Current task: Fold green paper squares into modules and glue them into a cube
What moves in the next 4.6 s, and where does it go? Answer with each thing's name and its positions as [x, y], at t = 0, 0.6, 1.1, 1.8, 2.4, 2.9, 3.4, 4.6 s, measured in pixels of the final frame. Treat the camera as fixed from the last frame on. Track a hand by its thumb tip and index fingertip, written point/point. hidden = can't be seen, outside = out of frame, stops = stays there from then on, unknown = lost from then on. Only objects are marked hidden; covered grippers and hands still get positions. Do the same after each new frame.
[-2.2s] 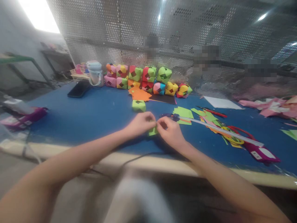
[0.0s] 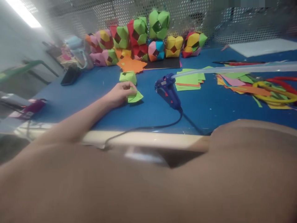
small folded green paper module: [135, 97] [135, 97] [136, 100] [131, 103] [132, 94] [133, 95] [135, 94] [132, 95]
left hand: [136, 93]/[135, 92] [135, 94]/[134, 93] [135, 95]/[133, 93] [130, 95]/[128, 95] [126, 87]/[123, 87] [128, 90]/[125, 90] [129, 90]/[131, 93] [130, 78]/[129, 71]

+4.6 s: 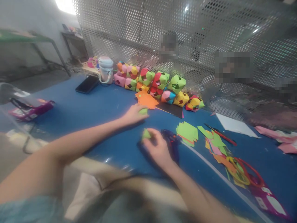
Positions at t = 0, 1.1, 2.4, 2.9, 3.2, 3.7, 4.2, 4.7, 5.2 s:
small folded green paper module: [146, 134] [144, 135] [149, 121] [160, 118] stops
partly built green paper cube: [143, 111] [137, 107] stops
blue hot glue gun: [171, 141] [171, 141] [171, 141] [172, 140] [166, 139] [122, 103] [105, 94] stops
left hand: [148, 117]/[149, 110] [141, 112]/[142, 104] [153, 124]/[155, 123] [161, 129]/[158, 127] [136, 187]/[131, 175] [81, 144]/[77, 146] [65, 124]/[63, 126] [70, 126]/[66, 126] [104, 132]/[107, 128]
right hand: [145, 140]/[146, 131] [144, 140]/[143, 131] [163, 173]/[163, 177] [173, 148]/[174, 152] [164, 144]/[170, 151] [114, 106]/[118, 112] [95, 98]/[99, 99] [107, 111]/[112, 104] [118, 141]/[125, 125]

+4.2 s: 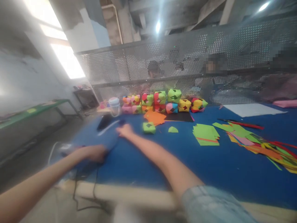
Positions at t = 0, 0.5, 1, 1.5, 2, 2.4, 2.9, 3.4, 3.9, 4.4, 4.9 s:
left hand: [100, 160]/[99, 162] [104, 160]/[101, 162] [133, 157]/[133, 152] [148, 147]/[141, 136] [213, 170]/[197, 147] outside/[264, 198] [190, 173]/[194, 168] [184, 148]/[188, 147] [181, 150]/[188, 148] [181, 145]/[188, 146] [179, 148]/[188, 146]
right hand: [116, 130]/[118, 130] [128, 137]/[129, 130] [147, 162]/[147, 145] [229, 171]/[223, 153] [233, 149]/[228, 140] [173, 152]/[169, 139] [232, 168]/[220, 150] [190, 133]/[184, 129] [175, 130]/[172, 124] [213, 148]/[205, 126] [205, 140]/[202, 132]

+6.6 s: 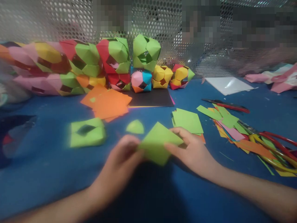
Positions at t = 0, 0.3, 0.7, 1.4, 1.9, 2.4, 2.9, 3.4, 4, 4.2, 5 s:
green paper square: [159, 144] [161, 162] [157, 149] [156, 161] [156, 164] [156, 161] [156, 161] [150, 137] [158, 146] [163, 142] [161, 145]
left hand: [142, 147]/[140, 147] [143, 151]/[148, 145] [138, 147]/[144, 144] [139, 148]/[148, 146] [144, 157]/[151, 156] [144, 160]/[147, 162] [139, 157]/[144, 156] [135, 144]/[134, 146] [141, 151]/[142, 154] [140, 143]/[141, 149] [151, 162]/[151, 141]
right hand: [166, 142]/[166, 136] [168, 155]/[157, 147] [166, 147]/[157, 136] [166, 153]/[157, 154] [165, 159]/[154, 156] [167, 160]/[159, 157] [174, 153]/[168, 156] [173, 139]/[166, 142] [165, 146]/[175, 150] [168, 139]/[179, 146] [165, 141]/[176, 149]

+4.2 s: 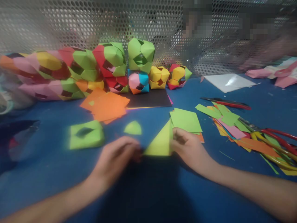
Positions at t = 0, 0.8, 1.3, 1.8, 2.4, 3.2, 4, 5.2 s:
green paper square: [161, 142] [159, 145] [149, 141] [145, 139] [145, 149] [141, 149] [143, 149] [144, 150]
left hand: [137, 144]/[139, 149] [148, 162]/[147, 142] [139, 146]/[139, 151] [137, 138]/[139, 143] [136, 140]/[139, 150] [136, 141]/[140, 140] [135, 143]/[140, 141] [137, 142]/[141, 143]
right hand: [165, 139]/[176, 146] [162, 141]/[173, 149] [153, 143]/[158, 145] [152, 141]/[150, 141] [151, 141]/[151, 145] [153, 154]/[141, 147] [147, 158]/[144, 138] [171, 123]/[157, 115]

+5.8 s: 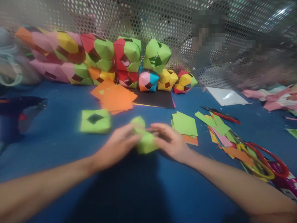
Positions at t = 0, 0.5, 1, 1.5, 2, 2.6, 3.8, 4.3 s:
green paper square: [146, 141] [149, 134] [150, 131] [148, 133] [152, 145] [149, 148] [149, 152] [148, 153]
left hand: [143, 134]/[146, 134] [129, 121]/[132, 140] [133, 121]/[136, 119] [140, 130]/[138, 131] [139, 137]/[141, 137] [138, 137]/[140, 142] [138, 143]/[143, 145] [138, 141]/[142, 144]
right hand: [156, 138]/[150, 127] [159, 131]/[156, 127] [160, 129]/[157, 126] [154, 138]/[149, 127] [156, 135]/[155, 139] [158, 145]/[156, 152] [158, 157]/[161, 165] [159, 156]/[161, 165]

